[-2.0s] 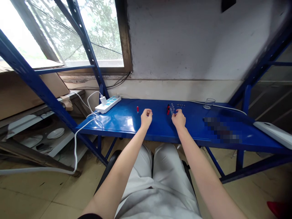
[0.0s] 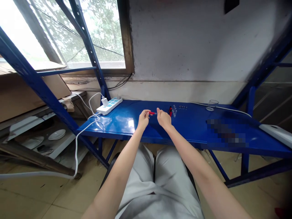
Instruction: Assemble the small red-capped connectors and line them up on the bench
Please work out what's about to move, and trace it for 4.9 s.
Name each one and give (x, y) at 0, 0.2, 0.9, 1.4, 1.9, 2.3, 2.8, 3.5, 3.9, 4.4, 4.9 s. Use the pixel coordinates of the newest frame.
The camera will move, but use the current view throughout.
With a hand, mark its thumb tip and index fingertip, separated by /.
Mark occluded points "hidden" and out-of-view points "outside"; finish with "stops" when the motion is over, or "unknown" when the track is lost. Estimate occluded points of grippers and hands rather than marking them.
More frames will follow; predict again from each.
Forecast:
right hand: (158, 110)/(158, 115) (157, 110)/(156, 116) (157, 112)/(157, 117) (158, 112)/(158, 117) (157, 113)/(155, 114) (153, 116)/(152, 116) (153, 116)/(152, 117) (152, 119)/(151, 119) (152, 119)/(151, 118) (152, 119)/(151, 119) (156, 117)/(157, 118)

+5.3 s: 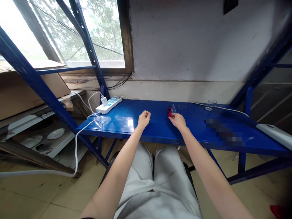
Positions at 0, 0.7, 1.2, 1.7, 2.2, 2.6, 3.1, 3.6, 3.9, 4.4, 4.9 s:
red-capped connector: (172, 117) (175, 118) (175, 118) (171, 116) (166, 113) (166, 114) (167, 114) (166, 116) (163, 114) (162, 115) (138, 108)
left hand: (150, 114)/(150, 116) (150, 114)/(150, 116) (163, 121)/(166, 114) (168, 117)/(172, 112) (163, 113)/(163, 112) (164, 114)/(164, 114) (165, 114)/(166, 110) (165, 116)/(166, 113) (165, 116)/(165, 116) (166, 117)/(164, 119) (139, 111)/(138, 111)
right hand: (170, 117)/(170, 118) (171, 118)/(174, 119) (172, 118)/(174, 120) (173, 118)/(174, 119) (172, 118)/(173, 119) (170, 118)/(170, 120) (170, 119)/(170, 120) (167, 117)/(167, 118) (166, 117)/(165, 118) stops

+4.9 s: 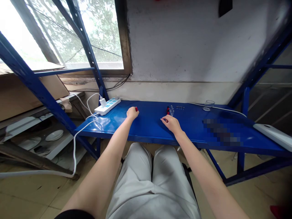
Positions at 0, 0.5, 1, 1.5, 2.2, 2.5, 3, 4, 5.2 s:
red connector cap: hidden hidden hidden hidden hidden (166, 115) (165, 116) (159, 115) (161, 115)
left hand: (138, 112)/(137, 112) (137, 114)/(135, 115) (138, 114)/(134, 115) (149, 117)/(148, 117) (167, 118)/(171, 112) (165, 117)/(168, 114) (164, 115)/(164, 116) (157, 115)/(156, 115) (157, 116)/(160, 113)
right hand: (162, 119)/(162, 120) (162, 118)/(162, 121) (163, 118)/(164, 122) (170, 117)/(169, 121) (172, 119)/(170, 118) (171, 119)/(170, 117) (170, 119)/(170, 117) (166, 119)/(163, 120) (165, 119)/(162, 119)

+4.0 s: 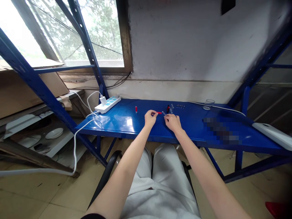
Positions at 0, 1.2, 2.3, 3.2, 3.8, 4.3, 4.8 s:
red connector cap: (159, 113) (161, 113) (164, 113) (162, 114) (143, 108) (140, 109) (139, 110)
clear connector tube: (163, 113) (164, 115) hidden hidden (143, 110) (140, 112) (139, 112)
left hand: (157, 113)/(157, 114) (158, 114)/(160, 112) (160, 118)/(163, 112) (161, 113)/(162, 112) (143, 105)/(144, 106) (139, 107)/(140, 107) (138, 107)/(140, 108)

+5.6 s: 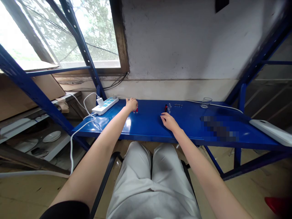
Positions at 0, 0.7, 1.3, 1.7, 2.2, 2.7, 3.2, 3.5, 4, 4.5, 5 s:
clear connector tube: hidden hidden hidden hidden (168, 113) (160, 109) (160, 112) (160, 112) (160, 114) (159, 115) (158, 116)
left hand: (136, 107)/(137, 108) (159, 112)/(163, 105) (164, 111)/(166, 111) (156, 112)/(156, 111) (153, 112)/(152, 112) (152, 113)/(152, 112) (152, 113)/(152, 113) (152, 112)/(152, 112) (158, 113)/(157, 113) stops
right hand: (162, 117)/(159, 117) (169, 116)/(168, 115) (168, 117)/(167, 114) (167, 114)/(168, 112) (166, 113)/(167, 112) (162, 113)/(161, 114) (165, 111)/(165, 112) (165, 111)/(165, 112) (164, 111)/(164, 111) stops

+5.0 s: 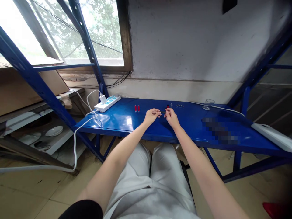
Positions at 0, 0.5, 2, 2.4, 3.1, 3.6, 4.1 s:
black connector cap: (157, 114) (144, 105) (142, 108) stops
clear connector tube: (160, 116) (144, 108) (142, 111) stops
left hand: (161, 113)/(161, 112) (144, 103)/(144, 104) (141, 106)/(142, 106) (141, 107)/(143, 106) (162, 111)/(166, 104) (168, 111)/(170, 105) (164, 109)/(165, 109)
right hand: (166, 111)/(165, 110) (164, 113)/(164, 110) (165, 114)/(164, 111) (165, 113)/(164, 111) (182, 111)/(182, 108) (179, 111)/(178, 109) (170, 114)/(168, 112)

